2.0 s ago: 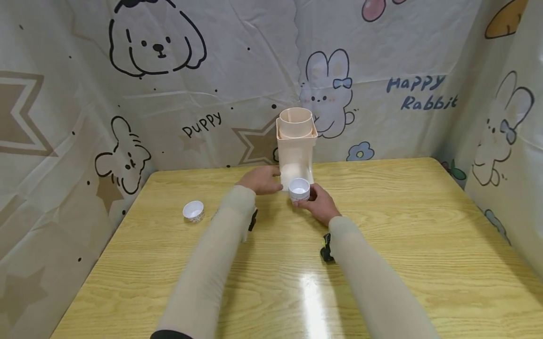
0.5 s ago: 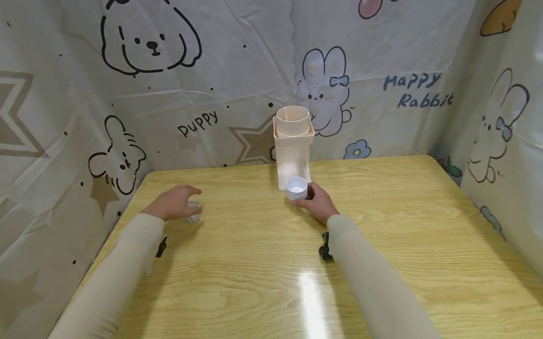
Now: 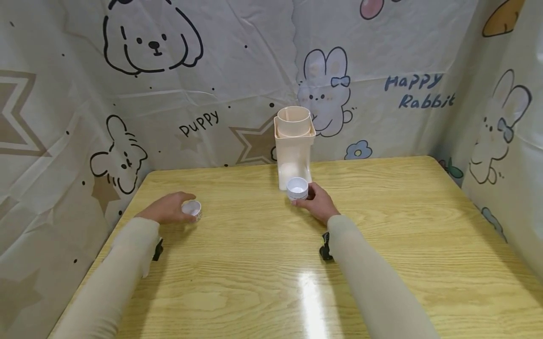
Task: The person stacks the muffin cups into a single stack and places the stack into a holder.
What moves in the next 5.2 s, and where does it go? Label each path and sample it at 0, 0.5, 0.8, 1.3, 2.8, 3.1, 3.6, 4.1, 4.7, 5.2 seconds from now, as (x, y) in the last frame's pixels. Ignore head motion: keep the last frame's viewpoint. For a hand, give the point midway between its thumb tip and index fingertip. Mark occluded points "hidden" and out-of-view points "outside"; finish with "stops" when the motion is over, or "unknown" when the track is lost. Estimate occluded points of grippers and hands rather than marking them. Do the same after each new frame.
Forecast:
white muffin cup: (192, 210) (192, 210) (192, 210) (197, 205) (253, 188) (261, 186) (275, 180) (292, 175) (297, 180) (298, 182)
left hand: (198, 207) (197, 208) (197, 207) (202, 202) (256, 187) (264, 185) (279, 179) (295, 175) (300, 180) (301, 181)

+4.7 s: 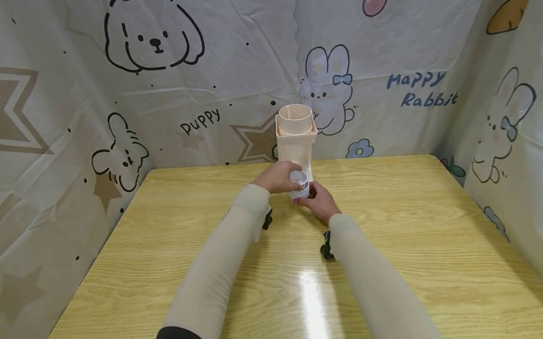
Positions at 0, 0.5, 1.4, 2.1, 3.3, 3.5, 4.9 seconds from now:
stack of white muffin cups: (300, 191) (300, 192) (299, 189) (298, 192) (323, 191) (326, 189) (337, 111)
left hand: (301, 179) (302, 180) (274, 178) (269, 184) (283, 186) stops
right hand: (297, 193) (297, 193) (298, 188) (292, 188) (318, 188) (320, 185) (330, 108)

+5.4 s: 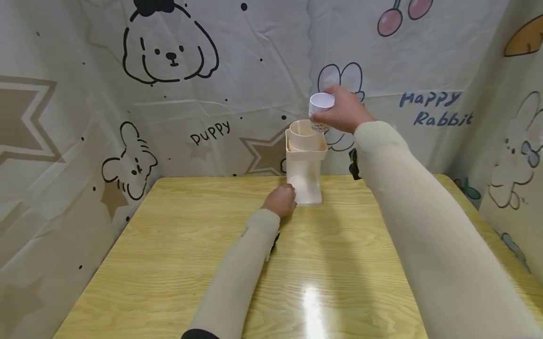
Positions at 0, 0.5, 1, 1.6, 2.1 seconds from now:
stack of white muffin cups: (321, 110) (310, 114) (306, 117) (307, 119) (305, 134)
right hand: (316, 108) (306, 111) (303, 114) (305, 116) (309, 115)

